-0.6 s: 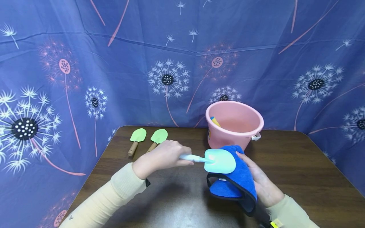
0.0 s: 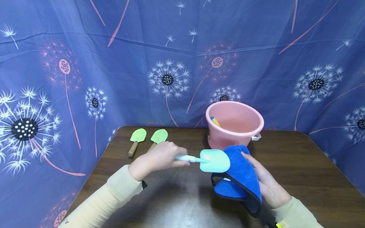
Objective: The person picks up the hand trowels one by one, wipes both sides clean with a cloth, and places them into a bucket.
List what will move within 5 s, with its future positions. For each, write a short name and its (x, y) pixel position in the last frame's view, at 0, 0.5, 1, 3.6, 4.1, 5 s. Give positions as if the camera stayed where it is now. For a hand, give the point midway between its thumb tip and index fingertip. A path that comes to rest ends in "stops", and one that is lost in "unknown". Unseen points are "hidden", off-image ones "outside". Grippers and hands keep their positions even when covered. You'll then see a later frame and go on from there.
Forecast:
light blue trowel with white handle: (204, 160) (198, 160) (195, 155) (213, 155) (211, 156) (205, 157)
left hand: (187, 164) (183, 164) (178, 160) (196, 159) (194, 160) (188, 162)

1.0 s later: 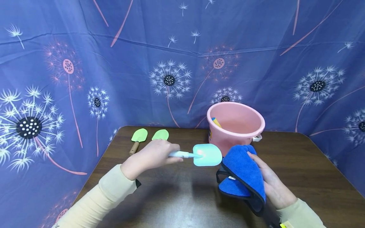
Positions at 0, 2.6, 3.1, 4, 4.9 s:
light blue trowel with white handle: (197, 155) (214, 155) (212, 156) (206, 157) (203, 160)
blue cloth with black trim: (243, 175) hidden hidden (234, 177) (243, 175)
left hand: (180, 160) (197, 159) (195, 160) (190, 162) (185, 163)

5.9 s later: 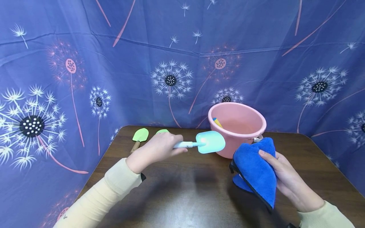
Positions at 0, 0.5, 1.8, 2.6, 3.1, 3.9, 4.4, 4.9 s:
light blue trowel with white handle: (200, 144) (207, 129) (224, 118) (227, 125) (229, 128) hidden hidden hidden
blue cloth with black trim: (255, 170) (253, 167) (235, 166) (234, 167) stops
left hand: (184, 150) (194, 136) (215, 120) (227, 123) (228, 124) (228, 126) (229, 127) (227, 124)
right hand: (264, 153) (258, 152) (237, 168) (235, 170) stops

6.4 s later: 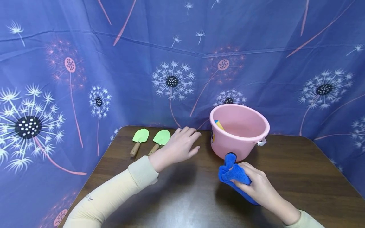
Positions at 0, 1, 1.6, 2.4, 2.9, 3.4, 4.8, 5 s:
blue cloth with black trim: (234, 175) (235, 177) (235, 179) (235, 180) (235, 179) (238, 179) (246, 172) (248, 168)
green trowel with wooden handle: (159, 142) (159, 142) (159, 142) (158, 143) (158, 142) (159, 143) (173, 142) (178, 146)
left hand: (203, 141) (164, 154) (157, 152) (158, 152) (159, 151) (160, 150) (170, 149) (175, 154)
right hand: (236, 177) (237, 179) (236, 181) (236, 183) (237, 182) (239, 181) (248, 174) (251, 170)

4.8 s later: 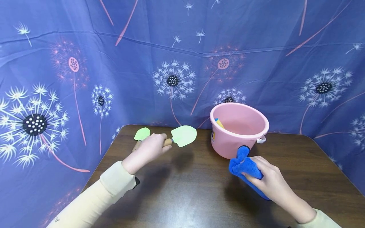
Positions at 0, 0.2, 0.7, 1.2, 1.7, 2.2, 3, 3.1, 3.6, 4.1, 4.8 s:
blue cloth with black trim: (245, 168) (247, 165) (248, 157) (246, 152) (238, 159) (235, 164) (236, 165) (237, 165) (242, 166) (246, 167) (249, 170)
green trowel with wooden handle: (174, 139) (179, 143) (191, 152) (200, 160) (212, 165) (214, 167) (215, 167) (214, 167) (211, 167) (205, 167) (198, 170)
left hand: (171, 147) (176, 151) (184, 161) (194, 167) (205, 172) (208, 174) (209, 174) (208, 174) (205, 174) (197, 173) (191, 176)
right hand: (247, 170) (250, 167) (251, 159) (245, 156) (236, 163) (228, 169) (232, 172) (233, 173) (237, 174) (239, 173) (245, 174)

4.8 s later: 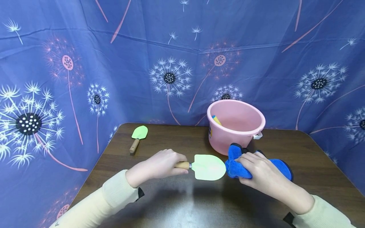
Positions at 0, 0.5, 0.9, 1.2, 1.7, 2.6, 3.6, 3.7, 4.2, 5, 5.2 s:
blue cloth with black trim: (246, 167) (249, 164) (249, 153) (244, 148) (234, 152) (226, 168) (231, 169) (232, 169) (237, 167) (243, 168) (246, 167)
green trowel with wooden handle: (196, 167) (192, 166) (194, 164) (198, 164) (204, 166) (204, 170) (205, 171) (204, 170) (198, 167) (193, 165) (193, 164)
left hand: (189, 173) (185, 173) (188, 171) (192, 170) (197, 172) (201, 176) (198, 176) (197, 176) (191, 172) (186, 171) (186, 170)
right hand: (241, 171) (244, 165) (247, 155) (241, 150) (231, 157) (219, 176) (225, 179) (227, 179) (232, 175) (236, 172) (241, 171)

